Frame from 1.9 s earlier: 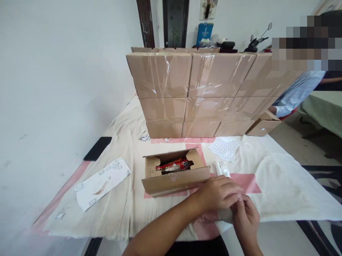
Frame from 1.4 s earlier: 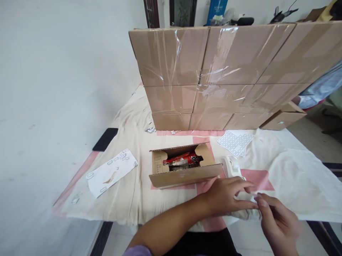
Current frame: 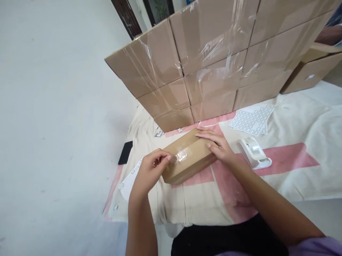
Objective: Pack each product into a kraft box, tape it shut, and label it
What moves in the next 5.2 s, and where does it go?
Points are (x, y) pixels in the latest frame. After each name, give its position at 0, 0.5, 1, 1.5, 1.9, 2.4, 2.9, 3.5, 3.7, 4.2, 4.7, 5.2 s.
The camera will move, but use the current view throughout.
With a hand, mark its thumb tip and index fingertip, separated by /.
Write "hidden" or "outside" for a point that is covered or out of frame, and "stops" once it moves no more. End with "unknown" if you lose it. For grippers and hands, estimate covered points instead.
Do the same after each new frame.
long kraft box: (188, 156) (188, 155) (189, 155) (190, 156) (191, 154) (185, 153) (181, 142) stops
strip of clear tape: (181, 154) (182, 151) (185, 150) (181, 151) (180, 149) (178, 146) (176, 143) stops
sheet of blue-bordered labels: (251, 119) (251, 119) (251, 119) (251, 119) (251, 119) (251, 119) (250, 121) (252, 118) (252, 115) stops
left hand: (169, 155)/(171, 161) (170, 148)/(170, 154) (182, 154)/(177, 156) (179, 155)/(173, 148) (174, 147)/(170, 145) (187, 162)/(178, 149) (237, 166)/(230, 165) (242, 125)/(233, 118) (242, 122)/(234, 118) (249, 124)/(246, 117) (249, 123)/(250, 120) (249, 124)/(252, 118)
right hand: (205, 143)/(196, 138) (205, 144)/(197, 143) (205, 143)/(197, 141) (205, 144)/(197, 142) (205, 143)/(198, 142) (204, 145)/(198, 142) (263, 112)/(270, 109) (284, 110)/(281, 112) (262, 113)/(261, 117) (250, 118)/(252, 118) (250, 118)/(253, 126) (250, 118)/(252, 127)

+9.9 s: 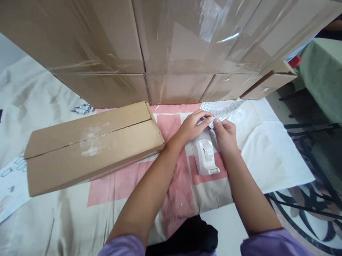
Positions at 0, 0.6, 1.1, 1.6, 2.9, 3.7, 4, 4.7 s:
long kraft box: (94, 146) (94, 146) (94, 146) (94, 146) (94, 146) (94, 146) (94, 146) (109, 147)
sheet of blue-bordered labels: (222, 111) (222, 111) (220, 111) (215, 115) stops
small label sticker: hidden hidden hidden hidden hidden (209, 115) (227, 111) (155, 141)
left hand: (212, 118)/(214, 120) (201, 103)/(204, 114) (197, 106)/(198, 113) (196, 103)/(195, 110) (197, 102)/(196, 114) (215, 118)/(214, 116) (175, 109)/(177, 98) (90, 135)/(96, 121)
right hand: (215, 119)/(211, 128) (221, 120)/(225, 129) (225, 121)/(227, 121) (216, 125)/(219, 124) (220, 124)/(217, 116) (214, 116)/(211, 117) (224, 115)/(227, 113) (159, 144)/(163, 117)

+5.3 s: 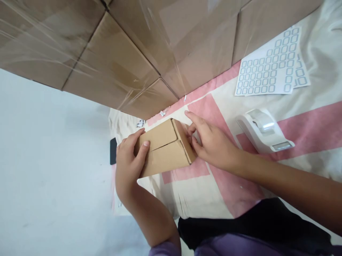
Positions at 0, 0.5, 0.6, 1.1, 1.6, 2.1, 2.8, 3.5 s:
long kraft box: (163, 148) (162, 148) (163, 149) (164, 155) (165, 155) (165, 155) (165, 153) (165, 150)
right hand: (196, 136)/(182, 114) (196, 140)/(182, 118) (196, 141)/(180, 120) (192, 151)/(177, 124) (193, 152)/(173, 129) (193, 147)/(172, 129) (193, 149)/(169, 147) (194, 147)/(170, 137)

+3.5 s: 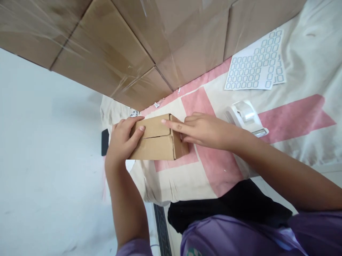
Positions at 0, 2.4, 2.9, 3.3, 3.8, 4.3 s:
long kraft box: (158, 139) hidden outside stops
kraft box with notched flaps: hidden (89, 85) (89, 85) (76, 76) (92, 84) (90, 82)
green canister: hidden hidden (106, 79) (106, 79) (117, 79) (105, 80)
left hand: (142, 127)/(145, 121) (152, 135)/(156, 135) (103, 131)/(112, 127) unknown

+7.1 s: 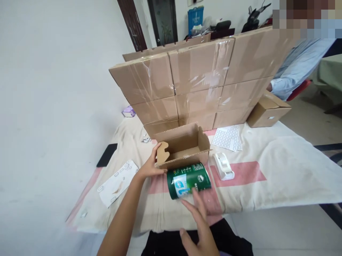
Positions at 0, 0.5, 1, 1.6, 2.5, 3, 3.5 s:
kraft box with notched flaps: (183, 147) (184, 148) (183, 152) (176, 157) (171, 147) stops
green canister: (189, 181) (187, 185) (198, 103) (173, 146) (173, 153) (171, 154) (171, 150)
left hand: (167, 171)/(161, 143) (156, 163)/(154, 144) (163, 160)/(174, 151) (157, 168)/(152, 152) (158, 166)/(153, 151) (158, 166)/(153, 151) (142, 167)/(152, 147)
right hand: (187, 226)/(183, 202) (190, 200)/(175, 174) (185, 142)/(188, 114) (184, 156)/(171, 133) (185, 158)/(171, 145) (182, 154)/(173, 147) unknown

